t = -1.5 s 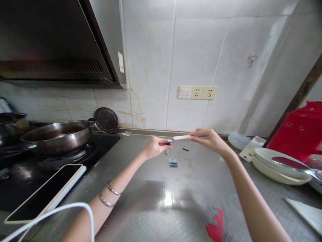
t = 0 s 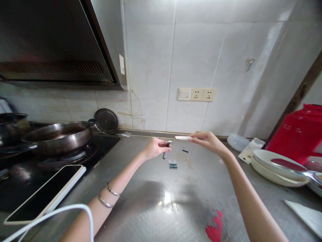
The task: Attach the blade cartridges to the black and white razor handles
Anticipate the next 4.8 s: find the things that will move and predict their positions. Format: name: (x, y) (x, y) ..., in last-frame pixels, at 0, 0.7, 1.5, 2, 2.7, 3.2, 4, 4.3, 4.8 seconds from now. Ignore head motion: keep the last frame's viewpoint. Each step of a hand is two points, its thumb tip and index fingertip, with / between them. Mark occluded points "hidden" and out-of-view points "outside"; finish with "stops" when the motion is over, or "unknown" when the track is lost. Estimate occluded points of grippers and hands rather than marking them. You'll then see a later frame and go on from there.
black and silver razor handle: (167, 147) (165, 142) (166, 141) (164, 142) (166, 140) (164, 141) (168, 148) (169, 148) (170, 155)
white toothbrush: (192, 138) (182, 150) (179, 152) (173, 155) (185, 142) (190, 138) (191, 143) stops
left hand: (171, 150)/(171, 149) (165, 139)/(170, 142) (166, 140)/(169, 143) (166, 140)/(169, 144) (166, 138)/(169, 142) (171, 140)/(168, 145) (178, 150)/(169, 156) (178, 151)/(170, 156) (185, 162)/(171, 160)
right hand: (190, 140)/(187, 138) (177, 144)/(176, 135) (175, 149)/(177, 140) (172, 153)/(172, 141) (181, 143)/(180, 132) (186, 136)/(184, 139) (183, 143)/(187, 149) (182, 144)/(184, 149) (183, 144)/(185, 147)

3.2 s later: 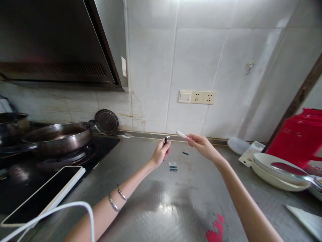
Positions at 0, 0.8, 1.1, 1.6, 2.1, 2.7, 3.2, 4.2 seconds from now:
black and silver razor handle: (165, 143) (169, 150) (170, 150) (171, 157) (172, 158) (168, 154) (167, 154) (163, 148)
white toothbrush: (191, 141) (192, 145) (190, 146) (191, 146) (191, 147) (192, 149) (190, 150) (190, 143)
left hand: (171, 142)/(169, 147) (179, 152)/(170, 159) (179, 153)/(171, 159) (186, 164)/(172, 162) (185, 168)/(172, 164) (176, 153)/(169, 159) (173, 153)/(169, 159) (170, 147)/(164, 153)
right hand: (187, 139)/(185, 142) (184, 146)/(188, 152) (183, 147)/(185, 152) (184, 147)/(186, 150) (183, 147)/(186, 150) (181, 146)/(191, 156) (181, 143)/(194, 156) (185, 140)/(186, 150)

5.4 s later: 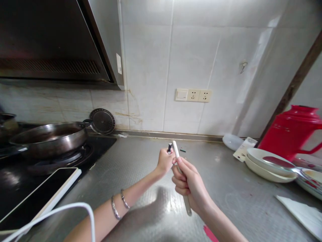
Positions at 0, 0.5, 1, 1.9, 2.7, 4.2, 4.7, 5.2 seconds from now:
white toothbrush: (182, 175) (181, 175) (178, 182) (188, 142) (187, 141) (187, 142) (186, 142) (194, 139)
left hand: (178, 155)/(170, 158) (177, 154)/(171, 159) (178, 154)/(171, 158) (174, 147)/(169, 153) stops
right hand: (176, 159)/(176, 169) (177, 159)/(178, 169) (175, 161)/(176, 171) (177, 140)/(185, 148) (175, 141)/(186, 148) (176, 141)/(186, 148) (175, 141)/(186, 148) (184, 137)/(190, 145)

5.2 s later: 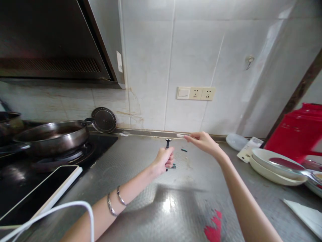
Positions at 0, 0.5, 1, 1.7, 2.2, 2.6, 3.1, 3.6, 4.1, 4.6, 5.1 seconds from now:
black and silver razor handle: (167, 152) (165, 148) (159, 141) (164, 145) (165, 146) (167, 147) (167, 147) (167, 147) (161, 143) stops
white toothbrush: (195, 138) (190, 142) (185, 141) (165, 182) stops
green and black blade cartridge: (174, 165) (174, 165) (174, 165) (174, 165) (174, 165) (174, 165) (172, 163) (173, 161) (178, 142) (175, 141) (178, 143)
left hand: (176, 149)/(170, 154) (174, 144)/(168, 150) (169, 136)/(161, 144) (176, 141)/(166, 148) (177, 143)/(168, 150) (177, 146)/(169, 152) (177, 147)/(169, 152) (176, 146)/(169, 152) (175, 141)/(173, 142) stops
right hand: (185, 137)/(191, 145) (182, 135)/(182, 140) (180, 138)/(180, 143) (167, 169)/(166, 175) (174, 157)/(175, 160) (173, 164)/(171, 164) (173, 164)/(172, 165) (174, 161)/(173, 162) (180, 143)/(178, 145) (179, 144)/(173, 140) (182, 147)/(174, 134)

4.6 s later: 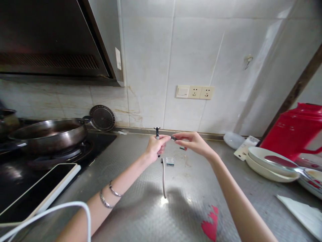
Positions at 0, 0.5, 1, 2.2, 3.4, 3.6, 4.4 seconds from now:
black and silver razor handle: (158, 140) (159, 141) (162, 141) (180, 151) (179, 150) (175, 145) (164, 135)
green and black blade cartridge: (174, 138) (176, 140) (180, 136) (180, 140) (180, 140) (175, 135) (164, 125)
left hand: (172, 138)/(170, 139) (173, 139)/(171, 141) (167, 134)/(170, 141) (183, 153)/(185, 158) (181, 150)/(184, 156) (177, 146)/(180, 151) (168, 137)/(170, 140)
right hand: (177, 142)/(172, 138) (180, 145)/(173, 132) (183, 141)/(179, 126) (187, 144)/(169, 128) (188, 143)/(168, 127) (183, 138)/(167, 124) (171, 127)/(161, 124)

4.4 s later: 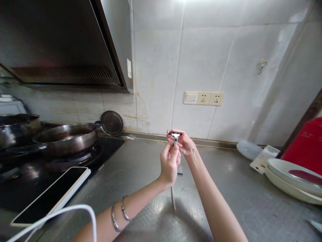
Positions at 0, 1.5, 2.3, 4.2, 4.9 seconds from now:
black and silver razor handle: (175, 143) (166, 145) (164, 150) (166, 180) (166, 180)
green and black blade cartridge: (175, 133) (163, 131) (165, 138) (165, 166) (165, 166)
left hand: (179, 145)/(181, 149) (169, 139)/(169, 139) (166, 146)/(166, 151) (162, 145)/(162, 150) (166, 150)/(165, 155)
right hand: (182, 135)/(171, 132) (187, 129)/(184, 129) (163, 155)/(167, 162) (199, 157)/(197, 155) (194, 157)/(193, 158)

